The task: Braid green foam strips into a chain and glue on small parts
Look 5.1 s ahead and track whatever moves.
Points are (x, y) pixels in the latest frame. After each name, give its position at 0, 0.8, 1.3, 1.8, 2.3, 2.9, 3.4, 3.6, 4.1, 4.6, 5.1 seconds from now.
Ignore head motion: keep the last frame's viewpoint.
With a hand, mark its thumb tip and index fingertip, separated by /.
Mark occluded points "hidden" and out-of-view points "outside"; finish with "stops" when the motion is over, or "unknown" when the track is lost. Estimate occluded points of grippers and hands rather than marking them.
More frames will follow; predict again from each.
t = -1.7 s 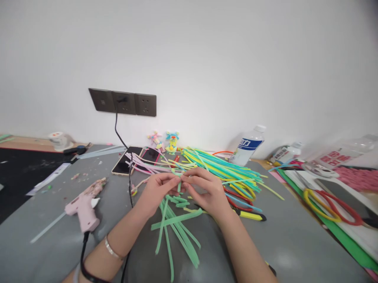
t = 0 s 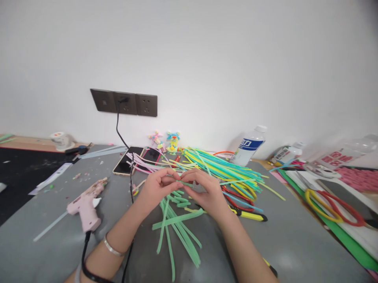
small folded green fuzzy strip: (180, 181) (182, 182) (181, 181) (180, 188) (179, 190) (176, 193) hidden hidden hidden hidden hidden
light green fuzzy strip: (163, 226) (163, 226) (163, 226) (163, 226) (163, 226) (163, 226) (166, 216) (170, 200) (202, 201) (228, 164) (198, 172)
left hand: (183, 184)/(179, 181) (179, 182)/(182, 182) (178, 181)/(181, 181) (177, 187)/(180, 189) (180, 185)/(181, 186) (170, 177)/(172, 178) (171, 176)/(173, 176) (171, 176)/(173, 175) (173, 177)/(174, 176) (185, 194)/(185, 196) (178, 180)/(177, 179)
right hand: (184, 184)/(182, 185) (183, 183)/(183, 185) (182, 181)/(183, 183) (183, 189)/(184, 190) (182, 189)/(182, 192) (178, 196)/(185, 205) (175, 218)/(179, 215) (175, 201)/(179, 205) (190, 184)/(193, 182) (229, 158)/(226, 160) (195, 167)/(195, 173)

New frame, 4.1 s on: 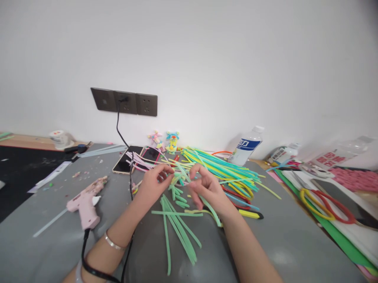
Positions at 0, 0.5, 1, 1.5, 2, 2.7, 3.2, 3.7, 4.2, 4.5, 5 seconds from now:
light green fuzzy strip: (201, 197) (226, 162) (197, 170) (197, 171) (198, 172) (196, 173) (197, 173) (199, 179) (200, 176) (197, 181) (197, 181)
left hand: (172, 176)/(173, 175) (184, 192)/(184, 194) (177, 179)/(176, 177) (176, 179)/(177, 174) (176, 177)/(178, 176) (173, 176)/(176, 176) (175, 176)/(177, 179) (175, 178)/(180, 181) (178, 185)/(180, 187) (180, 179)/(181, 187) (182, 181)/(179, 184)
right hand: (189, 182)/(191, 181) (227, 157)/(224, 159) (194, 166)/(194, 171) (189, 169)/(192, 174) (187, 170)/(192, 175) (186, 171)/(185, 173) (186, 172)/(186, 175) (188, 175)/(189, 182) (191, 174)/(189, 176) (185, 180)/(182, 181) (184, 181)/(182, 183)

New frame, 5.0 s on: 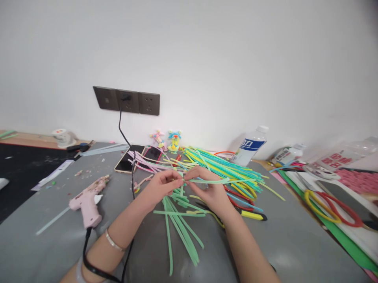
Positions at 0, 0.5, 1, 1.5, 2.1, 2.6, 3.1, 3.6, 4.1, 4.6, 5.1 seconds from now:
light green fuzzy strip: (200, 181) (195, 189) (185, 191) (197, 177) (193, 190) (195, 195) (191, 194) (190, 192) (187, 190) (187, 187) (184, 182)
left hand: (185, 180)/(181, 184) (181, 171)/(177, 177) (177, 168)/(174, 174) (181, 171)/(180, 174) (189, 200)/(192, 209) (188, 207)/(192, 220) (188, 206)/(188, 217) (189, 199)/(186, 208) (190, 194)/(183, 199) (190, 190)/(183, 192) (188, 181)/(177, 186)
right hand: (187, 181)/(185, 183) (186, 181)/(182, 183) (178, 187)/(177, 181) (189, 176)/(187, 176) (191, 196)/(188, 196) (192, 202)/(191, 203) (191, 195)/(187, 198) (189, 195)/(188, 195) (186, 184)/(187, 187) (186, 181)/(187, 185) (186, 178)/(187, 181)

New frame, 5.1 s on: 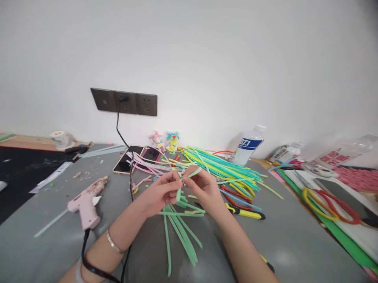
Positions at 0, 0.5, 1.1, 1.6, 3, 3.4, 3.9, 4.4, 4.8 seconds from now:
light green fuzzy strip: (182, 182) (178, 185) (180, 184) (187, 179) (183, 190) (183, 190) (182, 188) (180, 182) (179, 182)
left hand: (185, 181)/(175, 187) (179, 173)/(172, 180) (177, 171)/(171, 179) (184, 180)/(181, 186) (186, 190)/(185, 192) (185, 188)/(184, 192) (185, 184)/(184, 188) (182, 178)/(180, 181) (181, 177)/(178, 183)
right hand: (183, 178)/(184, 181) (182, 183)/(179, 185) (177, 184)/(177, 187) (191, 171)/(193, 179) (185, 182)/(183, 182) (185, 181)/(187, 181) (187, 178)/(186, 181) (185, 176)/(182, 179) (184, 179)/(181, 185)

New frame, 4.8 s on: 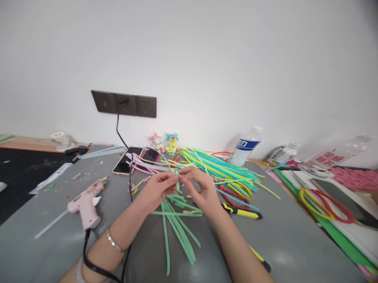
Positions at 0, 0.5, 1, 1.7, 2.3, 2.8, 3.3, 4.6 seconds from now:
light green fuzzy strip: (178, 182) (180, 188) (181, 183) (181, 180) (179, 180) (174, 174) (168, 166) hidden
left hand: (180, 178)/(177, 183) (185, 184)/(182, 190) (186, 185)/(187, 187) (181, 184)/(184, 190) (181, 181)/(183, 187) (173, 176)/(175, 178) (170, 168)/(171, 169) (189, 190)/(188, 195)
right hand: (182, 179)/(180, 186) (182, 180)/(180, 179) (183, 178)/(183, 180) (183, 177)/(183, 182) (181, 176)/(182, 180) (175, 199)/(182, 199) (178, 204)/(181, 203) (193, 170)/(194, 176)

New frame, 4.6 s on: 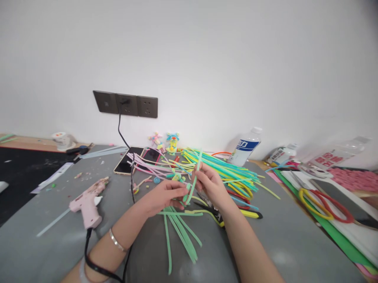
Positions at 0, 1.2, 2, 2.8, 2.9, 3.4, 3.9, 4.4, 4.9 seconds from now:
light green fuzzy strip: (194, 180) (198, 175) (199, 175) (201, 176) (202, 177) (204, 177) (200, 180) (196, 180) (192, 186)
left hand: (190, 190)/(189, 195) (191, 192)/(189, 197) (189, 190)/(191, 195) (188, 189)/(187, 196) (188, 189)/(187, 194) (184, 181)/(184, 188) (182, 180)/(182, 187) (184, 182)/(175, 187) (179, 173)/(171, 180)
right hand: (194, 169)/(195, 175) (189, 173)/(197, 176) (189, 183)/(190, 182) (188, 181)/(187, 182) (189, 181)/(187, 182) (192, 177)/(191, 177) (187, 182)/(187, 184) (184, 180)/(183, 183) (182, 181)/(178, 183)

